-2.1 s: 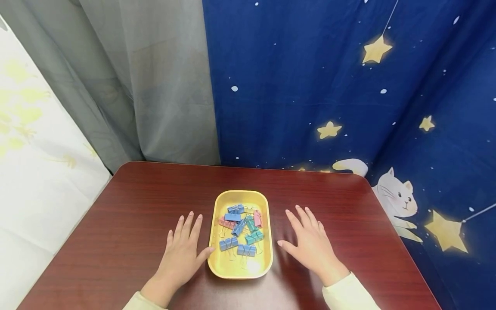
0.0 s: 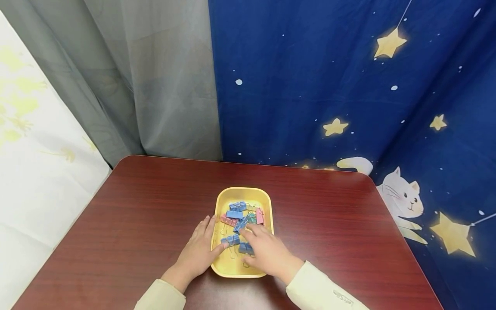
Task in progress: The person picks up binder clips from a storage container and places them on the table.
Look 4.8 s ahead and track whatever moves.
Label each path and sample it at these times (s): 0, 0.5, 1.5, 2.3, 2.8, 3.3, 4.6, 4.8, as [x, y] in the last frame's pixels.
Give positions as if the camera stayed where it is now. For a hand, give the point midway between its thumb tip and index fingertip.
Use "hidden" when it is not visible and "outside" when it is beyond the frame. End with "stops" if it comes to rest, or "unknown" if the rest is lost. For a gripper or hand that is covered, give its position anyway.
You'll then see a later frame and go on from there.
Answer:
blue binder clip: [246, 249] [246, 249] [238, 249] [241, 251] [242, 254] [241, 251] [257, 219] [266, 216]
right hand: [237, 245] [236, 248] [239, 254] [239, 253] [239, 256] [239, 250] [251, 220] [259, 217]

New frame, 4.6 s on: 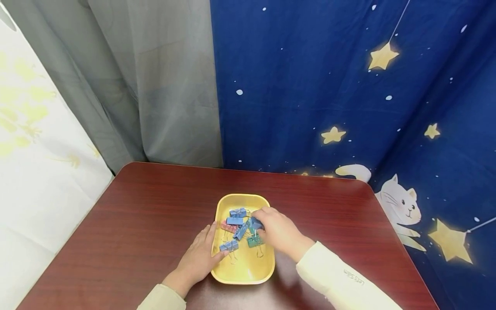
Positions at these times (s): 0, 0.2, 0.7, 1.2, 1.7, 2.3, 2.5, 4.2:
blue binder clip: [257, 224] [266, 221] [281, 214] [284, 216] [283, 221] [278, 226] [278, 230] [277, 236]
right hand: [251, 224] [259, 222] [274, 216] [278, 218] [277, 223] [273, 228] [274, 231] [275, 238]

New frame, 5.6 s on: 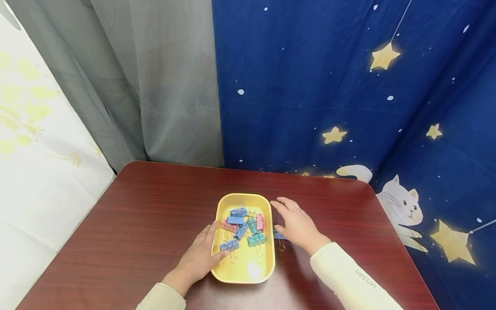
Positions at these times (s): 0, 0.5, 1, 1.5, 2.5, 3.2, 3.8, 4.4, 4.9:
right hand: [269, 215] [254, 219] [251, 221] [249, 220] [249, 223] [248, 223] [248, 223] [248, 222] [247, 219]

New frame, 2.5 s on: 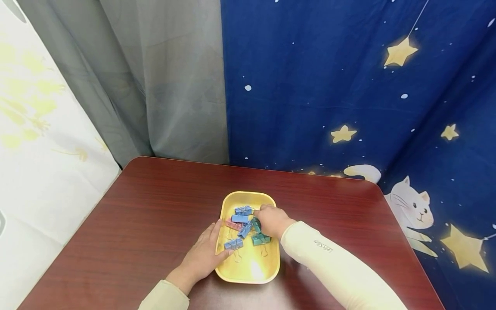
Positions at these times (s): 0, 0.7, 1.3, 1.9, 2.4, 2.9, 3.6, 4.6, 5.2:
pink binder clip: hidden hidden hidden hidden hidden [267, 216] [281, 214] [298, 220] hidden
right hand: [254, 222] [253, 222] [253, 222] [253, 221] [252, 218] [258, 210] [273, 208] [293, 215] [297, 224]

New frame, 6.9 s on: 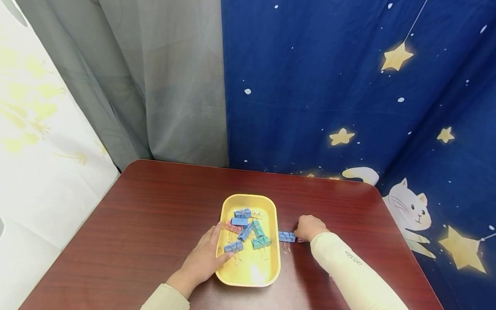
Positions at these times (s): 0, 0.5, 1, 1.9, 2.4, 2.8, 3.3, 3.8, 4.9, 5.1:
right hand: [295, 236] [296, 237] [296, 234] [287, 209] [273, 209] [264, 214] [254, 225] [254, 240] [253, 248] [253, 248]

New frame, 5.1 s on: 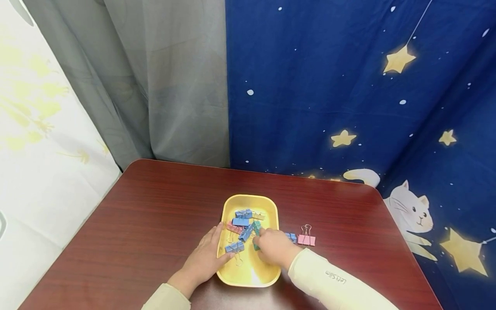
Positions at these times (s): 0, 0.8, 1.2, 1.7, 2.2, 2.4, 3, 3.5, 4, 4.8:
green binder clip: [257, 245] hidden hidden hidden hidden [259, 241] [273, 232] [285, 227] [297, 225] [315, 228]
right hand: [254, 249] [251, 252] [250, 254] [252, 254] [251, 246] [253, 242] [267, 233] [278, 225] [292, 226] [310, 229]

